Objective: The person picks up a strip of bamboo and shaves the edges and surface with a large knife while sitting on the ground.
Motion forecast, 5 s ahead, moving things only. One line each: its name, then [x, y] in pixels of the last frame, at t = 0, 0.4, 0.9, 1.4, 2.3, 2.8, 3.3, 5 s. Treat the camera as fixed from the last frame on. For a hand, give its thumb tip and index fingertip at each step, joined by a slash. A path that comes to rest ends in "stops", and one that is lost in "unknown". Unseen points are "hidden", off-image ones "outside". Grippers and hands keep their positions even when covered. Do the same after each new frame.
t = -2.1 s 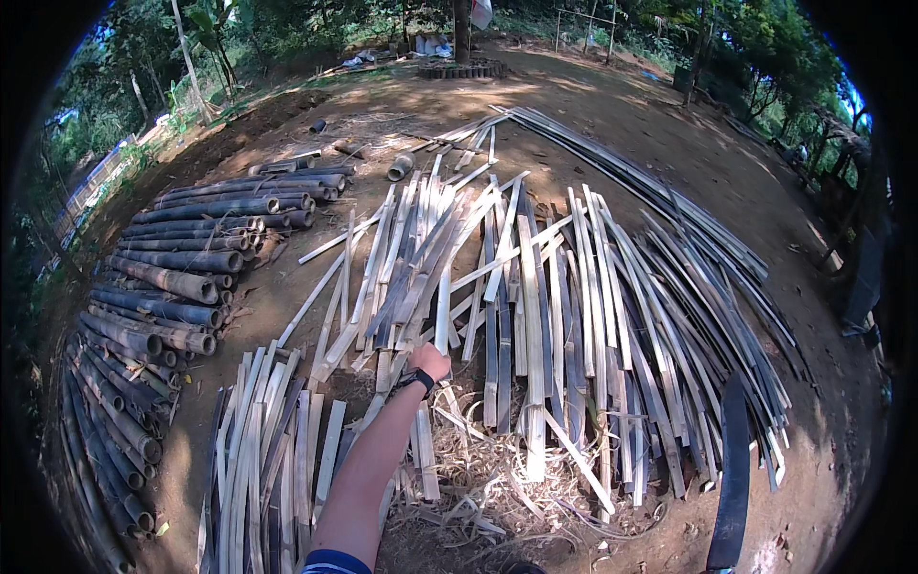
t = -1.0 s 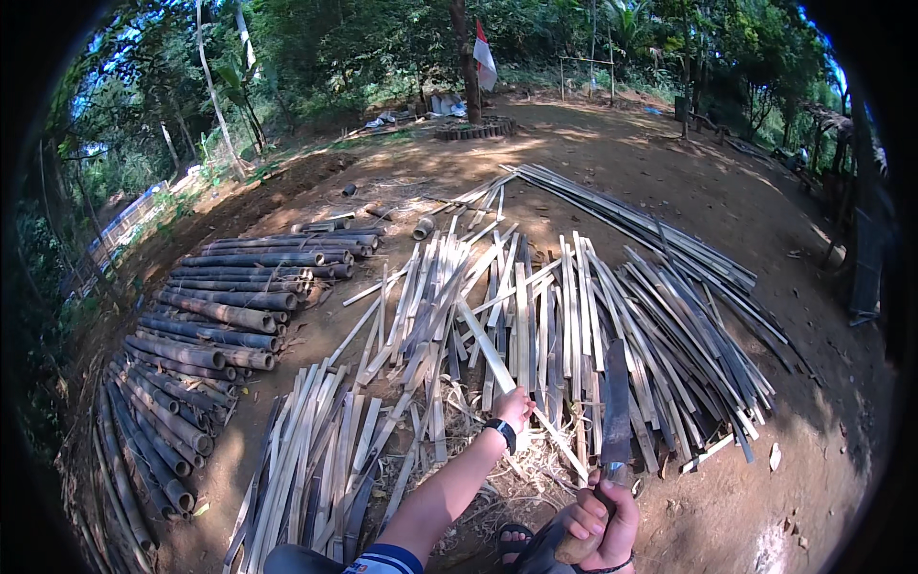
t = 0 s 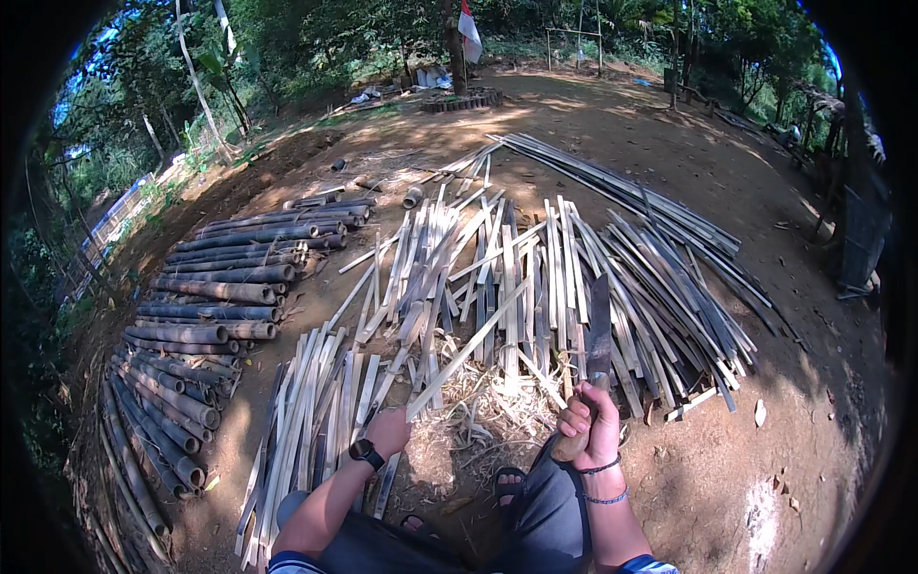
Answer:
pale bamboo strip: [468, 349] [392, 368] [293, 442] [227, 407] [248, 512] [259, 481] [270, 454] [312, 482]
large dark-bladed knife: [598, 344] [594, 341] [599, 341] [594, 334] [460, 407] [456, 492] [448, 436] [448, 406]
left hand: [408, 426]/[402, 420] [338, 469]/[338, 441] [252, 493]/[228, 455] [112, 397]/[133, 399] unknown
right hand: [590, 384]/[583, 390] [598, 380]/[589, 385] [604, 376]/[596, 381] [590, 375]/[592, 386] [497, 432]/[512, 419] [474, 487]/[491, 483] [474, 447]/[491, 444] [495, 430]/[511, 416]

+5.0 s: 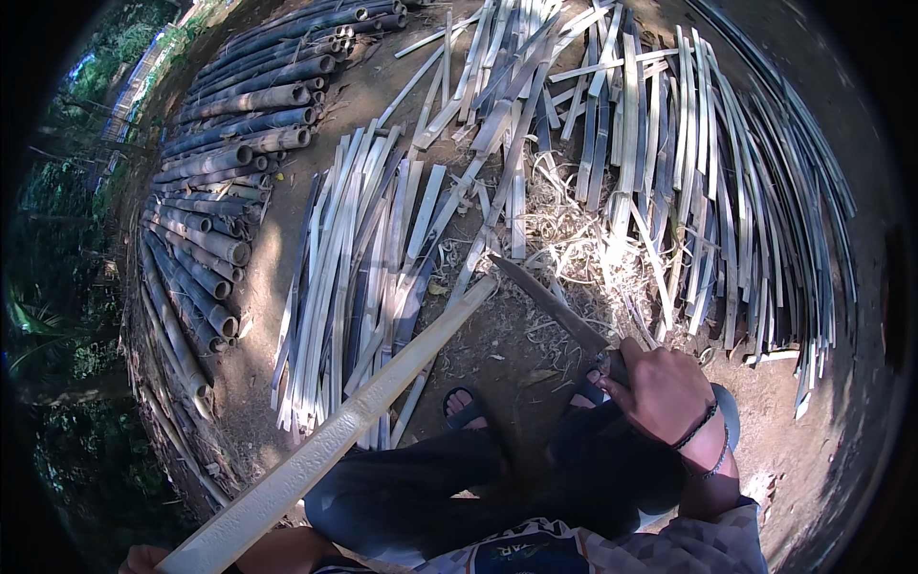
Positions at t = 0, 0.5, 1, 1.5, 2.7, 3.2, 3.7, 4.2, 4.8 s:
pale bamboo strip: [341, 429] outside outside [227, 526] [262, 510] [277, 499] [288, 482] [292, 468] [294, 474]
large dark-bladed knife: [556, 311] [512, 325] [481, 311] [417, 364] [341, 411] [436, 366] [429, 343] [398, 345] [455, 326]
right hand: [615, 382]/[640, 363] [571, 382]/[592, 364] [524, 395]/[552, 381] [474, 456]/[491, 442] [413, 481]/[431, 473] [449, 430]/[465, 436] [464, 406]/[477, 421] [460, 403]/[474, 412] [477, 377]/[487, 394]

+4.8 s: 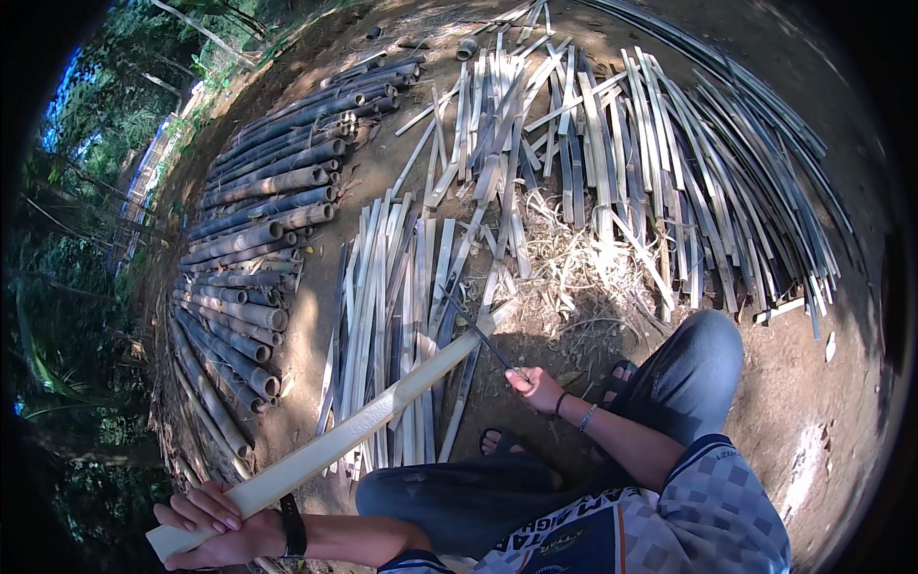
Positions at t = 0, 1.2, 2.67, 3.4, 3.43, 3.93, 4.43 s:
pale bamboo strip: [353, 430] [359, 427] [366, 434] [316, 488] [316, 488] [327, 489] [336, 478]
large dark-bladed knife: [480, 336] [491, 353] [492, 355] [337, 460] [341, 458] [370, 430] [389, 427]
left hand: [167, 562]/[192, 527] [167, 564]/[192, 529] outside/[173, 553] outside/[188, 569] outside/[188, 569] outside outside
right hand: [507, 376]/[519, 392] [510, 372]/[522, 382] [503, 380]/[515, 396] [432, 515]/[449, 506] [432, 516]/[449, 507] [439, 493]/[458, 493] [445, 483]/[461, 483]

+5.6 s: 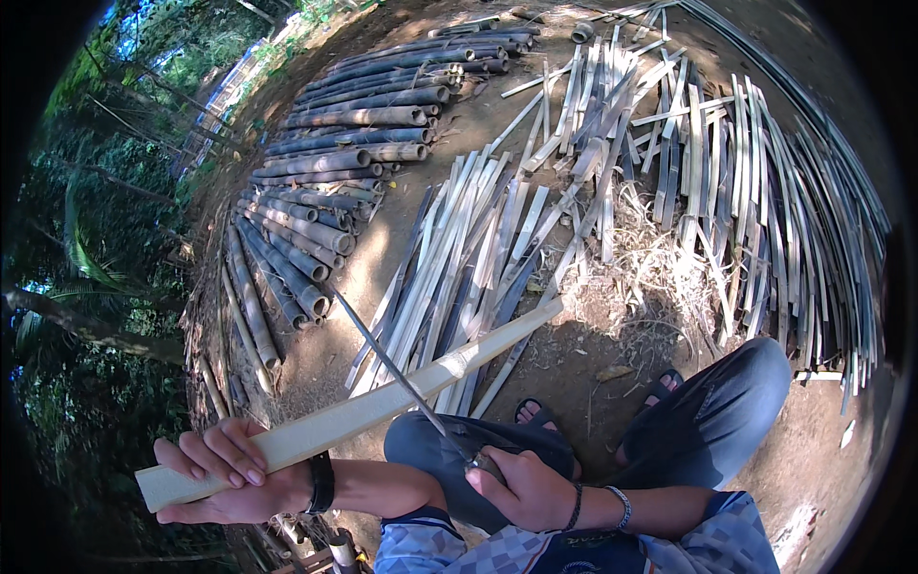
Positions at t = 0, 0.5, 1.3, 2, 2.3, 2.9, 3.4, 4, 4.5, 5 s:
pale bamboo strip: [366, 410] [374, 413] [387, 415] [395, 406] [399, 400] stops
large dark-bladed knife: [404, 382] [445, 368] [465, 361] [458, 360] [450, 356] [436, 366] [472, 352] [460, 357] [467, 353] [474, 347]
left hand: [163, 517]/[195, 474] [165, 528]/[197, 487] [167, 533]/[201, 489] [165, 532]/[200, 490] [164, 526]/[199, 486] [162, 525]/[199, 485] [167, 531]/[202, 492] stops
right hand: [470, 477]/[482, 473] [495, 449]/[505, 459] [506, 438]/[515, 455] [507, 431]/[512, 445] [505, 434]/[507, 445] [495, 448]/[500, 461] [511, 425]/[517, 447] [506, 429]/[512, 448] [510, 425]/[518, 442] [518, 416]/[524, 436]

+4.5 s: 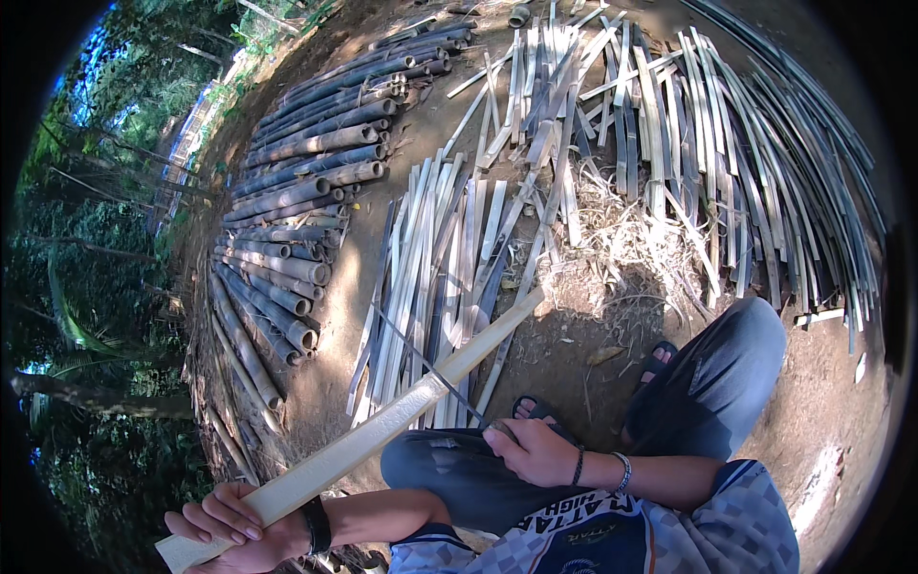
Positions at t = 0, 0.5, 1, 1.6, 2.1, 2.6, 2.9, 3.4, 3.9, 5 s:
pale bamboo strip: [372, 433] [372, 433] [374, 436] [379, 425] [384, 416] [390, 405] [391, 402] [399, 393] [386, 381] [381, 367]
large dark-bladed knife: [435, 373] [441, 365] [436, 372] [453, 344] [478, 326] [514, 316] [504, 320] [528, 313] [544, 306] [468, 319]
left hand: outside/[207, 542] outside/[209, 544] outside/[211, 546] [180, 571]/[204, 536] [176, 559]/[200, 526] [170, 549]/[194, 514] [170, 556]/[190, 520] [165, 548]/[189, 514] [154, 502]/[182, 474] [150, 466]/[177, 441]
right hand: [488, 439]/[504, 451] [496, 427]/[510, 443] [505, 424]/[515, 431] [507, 396]/[519, 410] [529, 370]/[541, 382] [545, 353]/[552, 368] [537, 357]/[545, 376] [549, 345]/[559, 359] [557, 341]/[559, 359] [506, 362]/[516, 372]

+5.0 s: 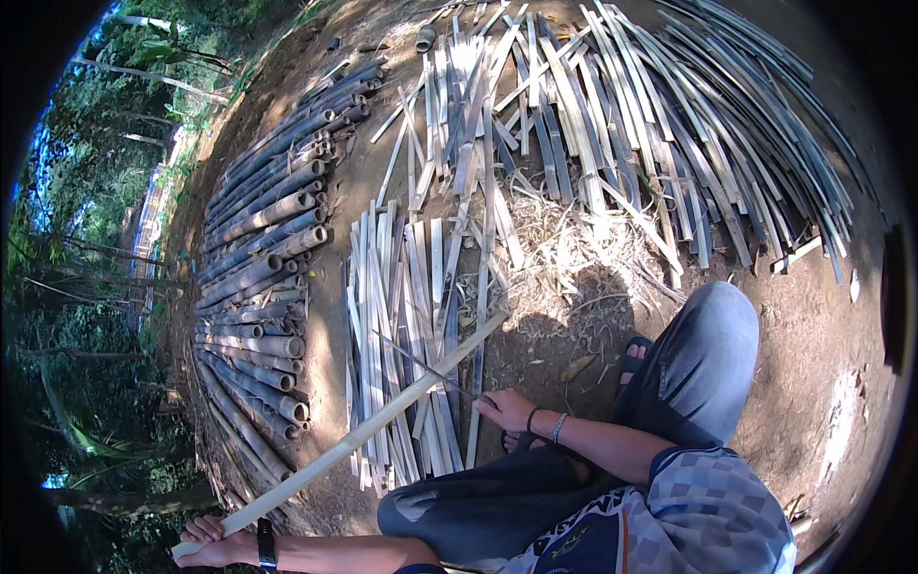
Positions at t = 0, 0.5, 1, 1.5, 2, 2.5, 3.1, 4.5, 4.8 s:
pale bamboo strip: [356, 438] [355, 439] [354, 443] [355, 443] [355, 440] [354, 440] hidden [349, 470] [352, 482]
large dark-bladed knife: [429, 370] [446, 357] [413, 385] [397, 403] [432, 373] [451, 362] [518, 350] [415, 384] [433, 381]
right hand: [475, 403]/[490, 408] [483, 390]/[498, 398] [464, 418]/[480, 417] [462, 431]/[478, 426] [482, 408]/[495, 406] [495, 398]/[506, 399] [525, 375]/[531, 385] [463, 423]/[483, 429] [473, 415]/[494, 428]

